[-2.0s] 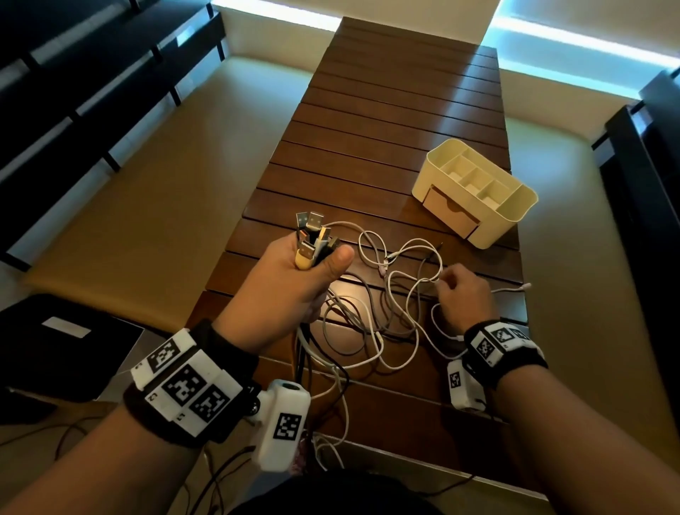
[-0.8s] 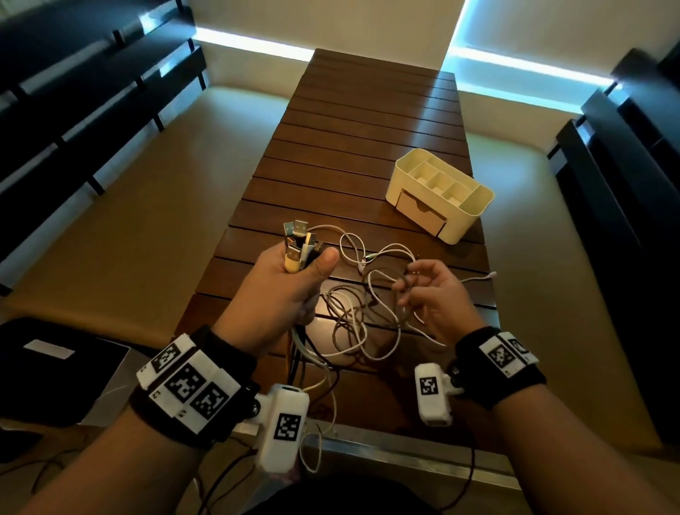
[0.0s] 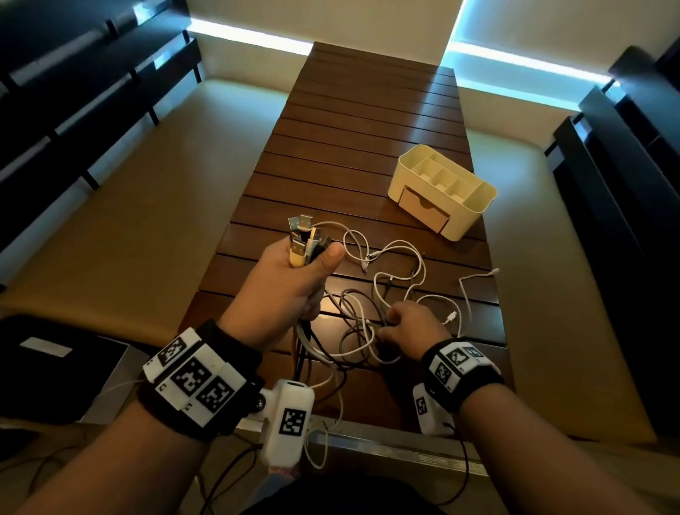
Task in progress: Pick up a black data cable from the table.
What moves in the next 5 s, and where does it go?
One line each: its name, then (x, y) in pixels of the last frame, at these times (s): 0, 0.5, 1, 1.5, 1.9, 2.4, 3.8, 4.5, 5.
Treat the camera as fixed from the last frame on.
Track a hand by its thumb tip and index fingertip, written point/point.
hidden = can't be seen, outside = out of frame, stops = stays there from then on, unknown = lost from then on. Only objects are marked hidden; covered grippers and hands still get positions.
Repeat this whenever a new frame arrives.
bundle of USB cables: (304, 250) (306, 249) (323, 247) (353, 261) (358, 265) (365, 258) (346, 257) (310, 242) (263, 221)
black data cable: (367, 324) (368, 322) (394, 319) (463, 324) (495, 353) (521, 377) (499, 403) (429, 375) (379, 361)
left hand: (338, 247)/(317, 270) (340, 248)/(325, 266) (357, 245)/(341, 268) (388, 272)/(375, 282) (396, 282)/(401, 269) (396, 289)/(401, 280) (380, 254)/(375, 283) (339, 225)/(340, 244) (295, 202)/(301, 221)
right hand: (378, 328)/(388, 323) (398, 323)/(396, 319) (420, 283)/(410, 293) (394, 250)/(378, 233) (380, 258)/(366, 235) (369, 268)/(367, 239) (375, 303)/(371, 295) (358, 303)/(358, 313) (363, 319)/(362, 329)

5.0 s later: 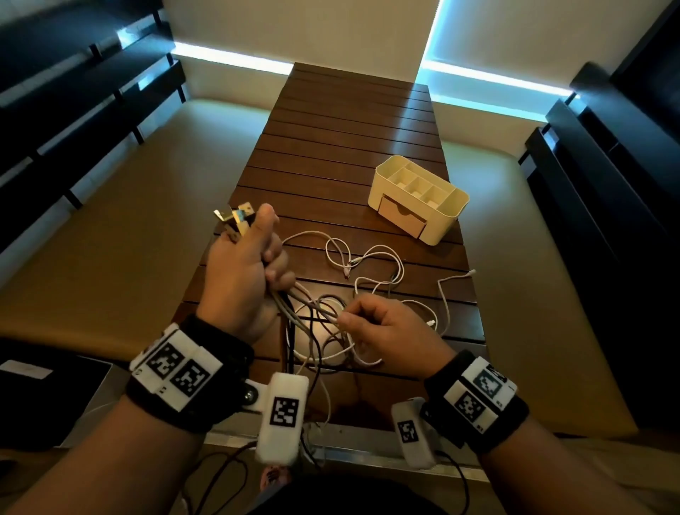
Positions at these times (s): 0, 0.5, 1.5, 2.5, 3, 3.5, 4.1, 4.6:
bundle of USB cables: (240, 225) (290, 250) (271, 250) (257, 229) (312, 228) (276, 239) (280, 229) (277, 255)
black data cable: (319, 316) (317, 299) (291, 309) (360, 246) (359, 304) (342, 219) (330, 310) (341, 227)
left hand: (269, 207)/(276, 225) (328, 266)/(315, 260) (304, 269)/(295, 257) (297, 239)/(289, 231) (347, 240)/(337, 225) (311, 256)/(299, 246) (319, 245)/(311, 237) (308, 276)/(299, 272)
right hand: (340, 317)/(340, 326) (337, 270)/(336, 275) (297, 273)/(297, 274) (374, 251)/(369, 258) (346, 229)/(344, 232) (360, 222)/(350, 224) (324, 247)/(320, 246) (359, 221)/(359, 227)

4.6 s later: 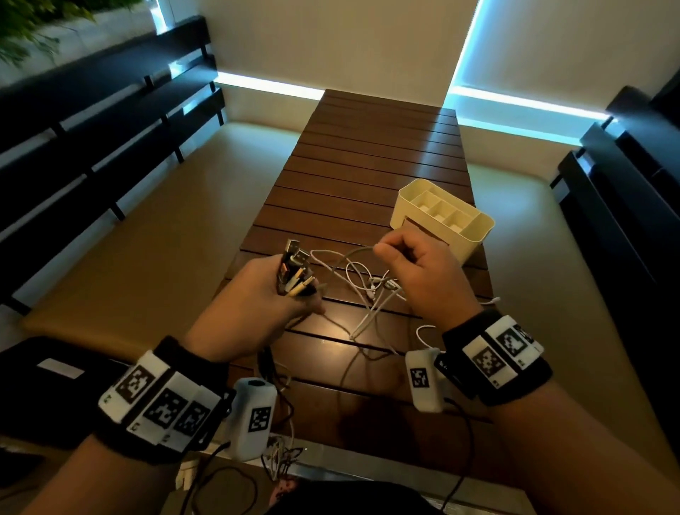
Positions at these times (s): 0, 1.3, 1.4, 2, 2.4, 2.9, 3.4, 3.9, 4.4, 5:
bundle of USB cables: (295, 276) (313, 259) (307, 251) (293, 255) (326, 262) (279, 233) (305, 237) (304, 245) (297, 245) (292, 270)
black data cable: (359, 251) (347, 329) (346, 271) (344, 263) (347, 315) (343, 244) (346, 258) (349, 297) (350, 270) (317, 385)
left hand: (324, 297)/(315, 294) (341, 273)/(330, 269) (337, 265)/(329, 264) (317, 270)/(310, 263) (353, 272)/(345, 263) (304, 240)/(298, 233) (330, 250)/(325, 244) (326, 259)/(323, 246) (322, 259)/(317, 253) (322, 281)/(311, 276)
right hand: (377, 245)/(377, 251) (351, 263)/(351, 270) (352, 270)/(354, 281) (368, 257)/(356, 254) (358, 262)/(343, 250) (374, 263)/(366, 268) (362, 252)/(354, 260) (364, 273)/(354, 268) (373, 286)/(366, 290) (392, 458)/(395, 453)

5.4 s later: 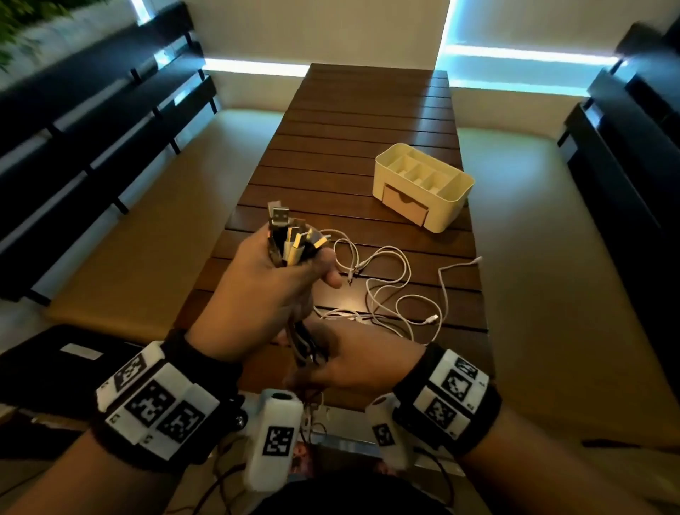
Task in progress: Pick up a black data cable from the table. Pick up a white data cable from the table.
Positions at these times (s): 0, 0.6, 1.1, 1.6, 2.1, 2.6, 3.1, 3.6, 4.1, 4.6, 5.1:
bundle of USB cables: (291, 244) (280, 255) (261, 251) (246, 244) (226, 242) (246, 213) (244, 210) (235, 212) (217, 203) (239, 214) (253, 218)
white data cable: (388, 310) (388, 310) (388, 310) (342, 323) (339, 324) (296, 303) (216, 278) (215, 284) (243, 292) (236, 287) (221, 274)
left hand: (331, 250)/(322, 248) (315, 248)/(313, 274) (297, 252)/(281, 273) (276, 247)/(264, 264) (257, 243)/(243, 260) (277, 212)/(268, 226) (270, 199)/(286, 215) (265, 200)/(271, 219) (243, 187)/(257, 205) (274, 210)/(272, 219) (284, 229)/(278, 224)
right hand: (286, 378)/(280, 349) (347, 322)/(342, 313) (404, 311)/(410, 313) (366, 269)/(364, 270) (362, 267)/(364, 266) (353, 175)/(361, 172) (291, 218)/(281, 209) (282, 235)/(269, 221) (295, 258)/(297, 273) (298, 235)/(302, 231) (294, 223)/(293, 223)

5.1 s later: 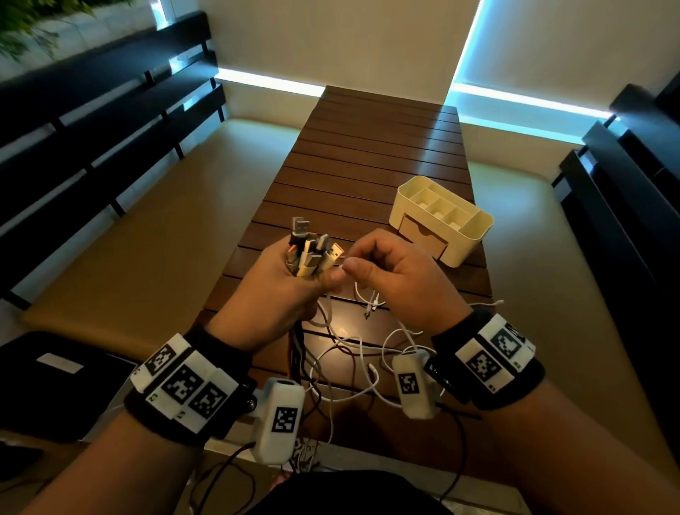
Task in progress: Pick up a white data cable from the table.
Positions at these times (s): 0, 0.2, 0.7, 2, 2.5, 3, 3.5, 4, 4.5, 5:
bundle of USB cables: (310, 255) (279, 240) (300, 236) (275, 244) (318, 265) (301, 262) (274, 235) (321, 263) (283, 240) (303, 252)
white data cable: (361, 356) (363, 347) (362, 336) (357, 337) (350, 344) (355, 338) (348, 254) (351, 333) (328, 316) (337, 315)
left hand: (344, 270)/(334, 262) (313, 252)/(308, 253) (332, 243)/(323, 234) (300, 250)/(298, 242) (344, 278)/(340, 273) (323, 274)/(322, 265) (303, 242)/(305, 236) (346, 278)/(345, 270) (307, 248)/(307, 237) (327, 261)/(330, 251)
right hand: (347, 261)/(348, 262) (372, 268)/(369, 277) (361, 271)/(357, 268) (363, 276)/(361, 283) (341, 285)/(345, 289) (359, 279)/(355, 286) (367, 270)/(365, 281) (351, 271)/(353, 283) (373, 272)/(369, 279) (359, 275)/(358, 287)

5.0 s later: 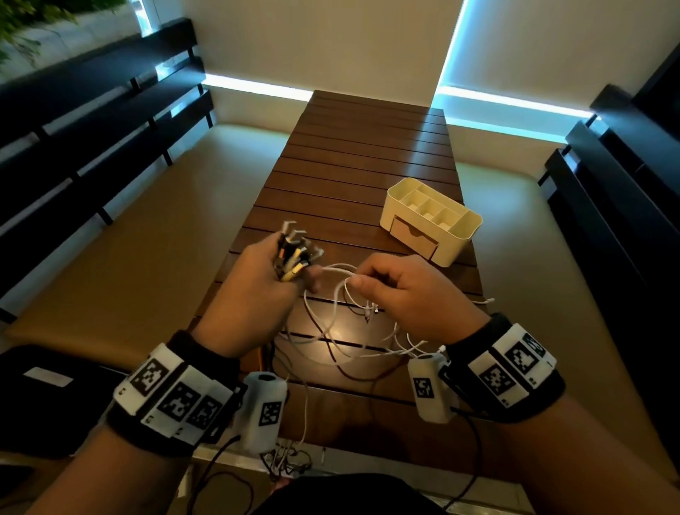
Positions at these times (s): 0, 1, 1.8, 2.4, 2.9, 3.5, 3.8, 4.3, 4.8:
bundle of USB cables: (294, 257) (243, 245) (324, 277) (180, 220) (239, 236) (294, 261) (240, 242) (331, 334) (307, 296)
white data cable: (329, 319) (309, 264) (340, 346) (264, 291) (309, 311) (329, 347) (295, 328) (350, 429) (359, 498)
thin white data cable: (361, 303) (361, 303) (361, 303) (383, 325) (385, 327) (376, 339) stops
left hand: (318, 265)/(320, 255) (276, 255)/(275, 247) (349, 293)/(350, 282) (217, 225)/(223, 215) (269, 247)/(275, 238) (324, 278)/(328, 265) (276, 256)/(282, 247) (351, 363)/(355, 358) (326, 308)/(333, 307)
right hand: (350, 278)/(350, 290) (374, 281)/(371, 289) (355, 292)/(355, 290) (419, 309)/(414, 311) (420, 291)/(416, 295) (351, 271)/(343, 244) (389, 296)/(382, 309) (385, 374)/(372, 326) (407, 457)/(413, 479)

